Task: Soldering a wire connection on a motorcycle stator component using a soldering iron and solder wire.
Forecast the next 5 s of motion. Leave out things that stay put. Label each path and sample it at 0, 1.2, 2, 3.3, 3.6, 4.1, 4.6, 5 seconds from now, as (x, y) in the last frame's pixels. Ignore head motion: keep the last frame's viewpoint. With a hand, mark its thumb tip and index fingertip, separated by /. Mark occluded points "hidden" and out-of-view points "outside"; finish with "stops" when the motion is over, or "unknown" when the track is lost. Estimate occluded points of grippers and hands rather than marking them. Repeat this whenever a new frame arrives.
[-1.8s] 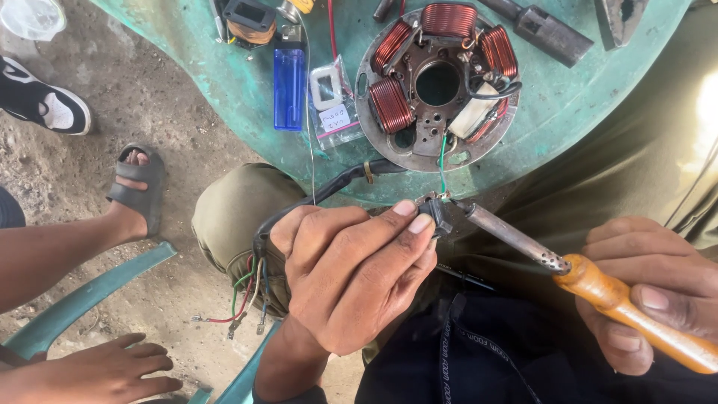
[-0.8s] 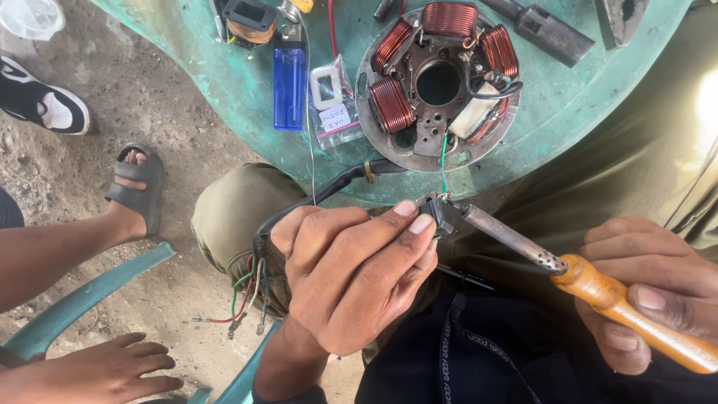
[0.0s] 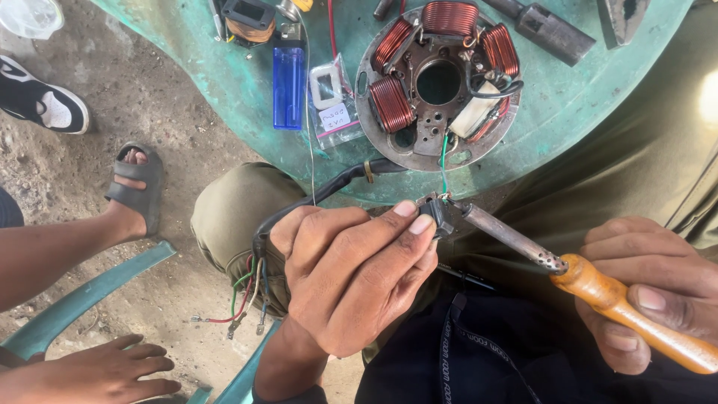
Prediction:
soldering iron with orange handle: (572, 272) (572, 273) (569, 271) (636, 246) (625, 244) (625, 239) (633, 239) (632, 241)
left hand: (429, 224)/(425, 230) (427, 219)/(427, 230) (431, 218)/(429, 231) (431, 227)/(433, 238) (433, 232)/(433, 239) (434, 242)/(428, 227) (435, 222)/(418, 220) (436, 222)/(417, 222)
right hand: (621, 329)/(623, 295) (625, 333)/(640, 297) (626, 333)/(628, 295) (705, 334)/(707, 268) (686, 311)/(646, 272) (680, 305)/(645, 264) (688, 315)/(699, 265) (703, 324)/(643, 268)

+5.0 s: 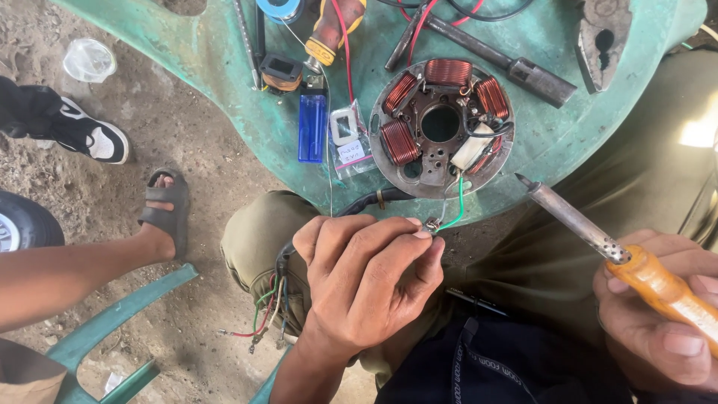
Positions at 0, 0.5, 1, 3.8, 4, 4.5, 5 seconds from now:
soldering iron with orange handle: (632, 263) (631, 261) (629, 250) (664, 213) (654, 185) (661, 180) (678, 265)
thin silver solder wire: (329, 171) (329, 171) (329, 171) (329, 171) (329, 171) (329, 171) (329, 254)
left hand: (438, 240)/(422, 240) (439, 243)/(426, 246) (444, 260)/(422, 247) (364, 300)/(358, 285) (312, 291)/(310, 283) (376, 266)/(349, 254) (372, 291)/(368, 287)
right hand: (702, 343)/(646, 290) (697, 338)/(668, 285) (686, 338)/(635, 279) (673, 260)/(689, 262) (674, 275)/(691, 242) (701, 250)/(683, 266) outside/(693, 268)

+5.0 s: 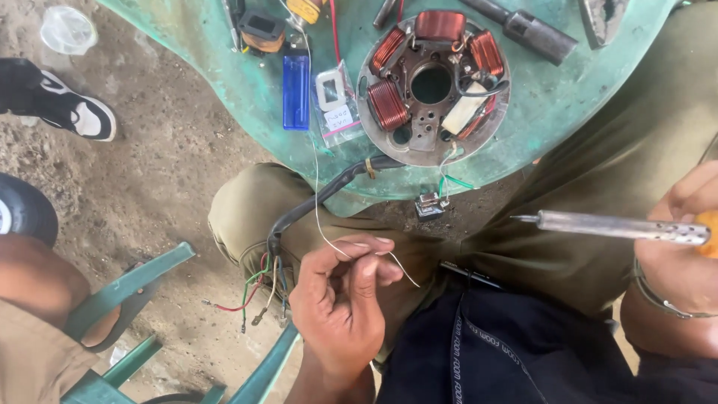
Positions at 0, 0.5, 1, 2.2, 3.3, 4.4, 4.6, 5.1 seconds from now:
soldering iron with orange handle: (679, 232) (619, 222) (600, 197) (662, 126) outside (609, 195) stops
thin silver solder wire: (317, 215) (314, 184) (330, 188) (325, 177) (317, 188) (326, 189) (330, 185) (331, 184)
left hand: (366, 258)/(362, 255) (380, 209)/(380, 208) (385, 198)/(385, 201) (407, 200)/(392, 197) (408, 213)/(396, 211) (387, 206)/(374, 209) (393, 205)/(378, 209) (396, 203)/(380, 204)
right hand: outside/(694, 235) outside/(696, 201) (716, 196)/(670, 169) (706, 187)/(655, 192) (633, 143)/(680, 115) outside/(699, 159) stops

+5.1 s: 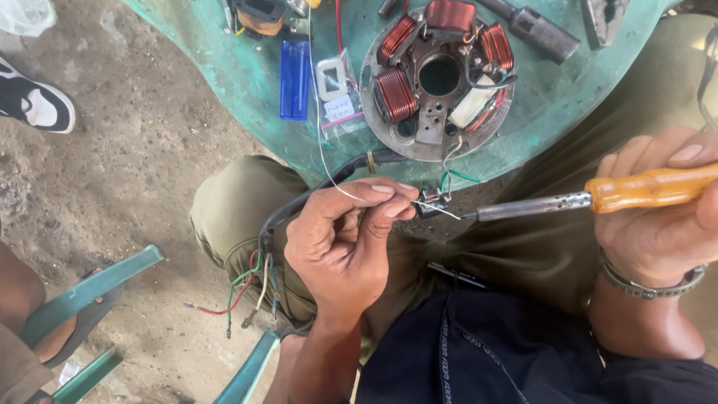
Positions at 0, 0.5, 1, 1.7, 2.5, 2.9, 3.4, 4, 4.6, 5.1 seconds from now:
left hand: (398, 198)/(384, 199) (397, 198)/(382, 197) (404, 194)/(388, 193) (398, 191)/(383, 193) (399, 190)/(383, 189) (401, 189)/(386, 189) (401, 194)/(383, 194) (421, 191)/(411, 200) (419, 185)/(414, 193) (416, 184)/(412, 191)
right hand: outside/(678, 162) outside/(677, 164) (717, 187)/(673, 163) (713, 183)/(669, 160) (712, 182)/(666, 157) stops

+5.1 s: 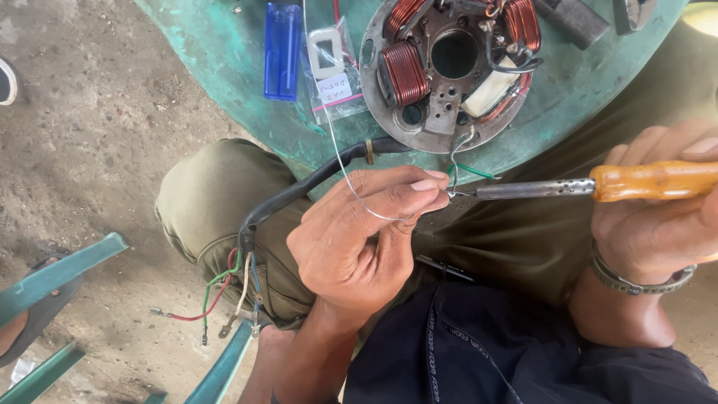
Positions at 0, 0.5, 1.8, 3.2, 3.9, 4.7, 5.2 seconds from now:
thin silver solder wire: (344, 174) (349, 172) (366, 167) (339, 171) (339, 170) (346, 171) (350, 172)
right hand: outside/(684, 156) outside/(682, 157) (717, 187)/(670, 169) outside/(665, 187) outside/(658, 193) outside/(668, 192) (713, 193)/(668, 194)

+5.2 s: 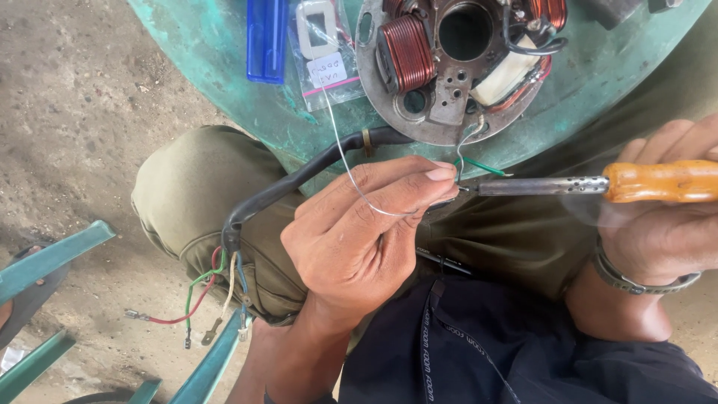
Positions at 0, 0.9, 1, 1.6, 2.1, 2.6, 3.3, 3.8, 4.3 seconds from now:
left hand: (432, 170)/(443, 177) (423, 168)/(439, 177) (425, 169)/(439, 176) (426, 166)/(443, 176) (424, 166)/(443, 172) (418, 164)/(443, 174) stops
right hand: outside/(687, 190) outside/(674, 197) outside/(674, 199) outside/(668, 199) outside/(668, 201) outside/(671, 197) outside/(666, 196) outside/(669, 201) outside/(671, 199)

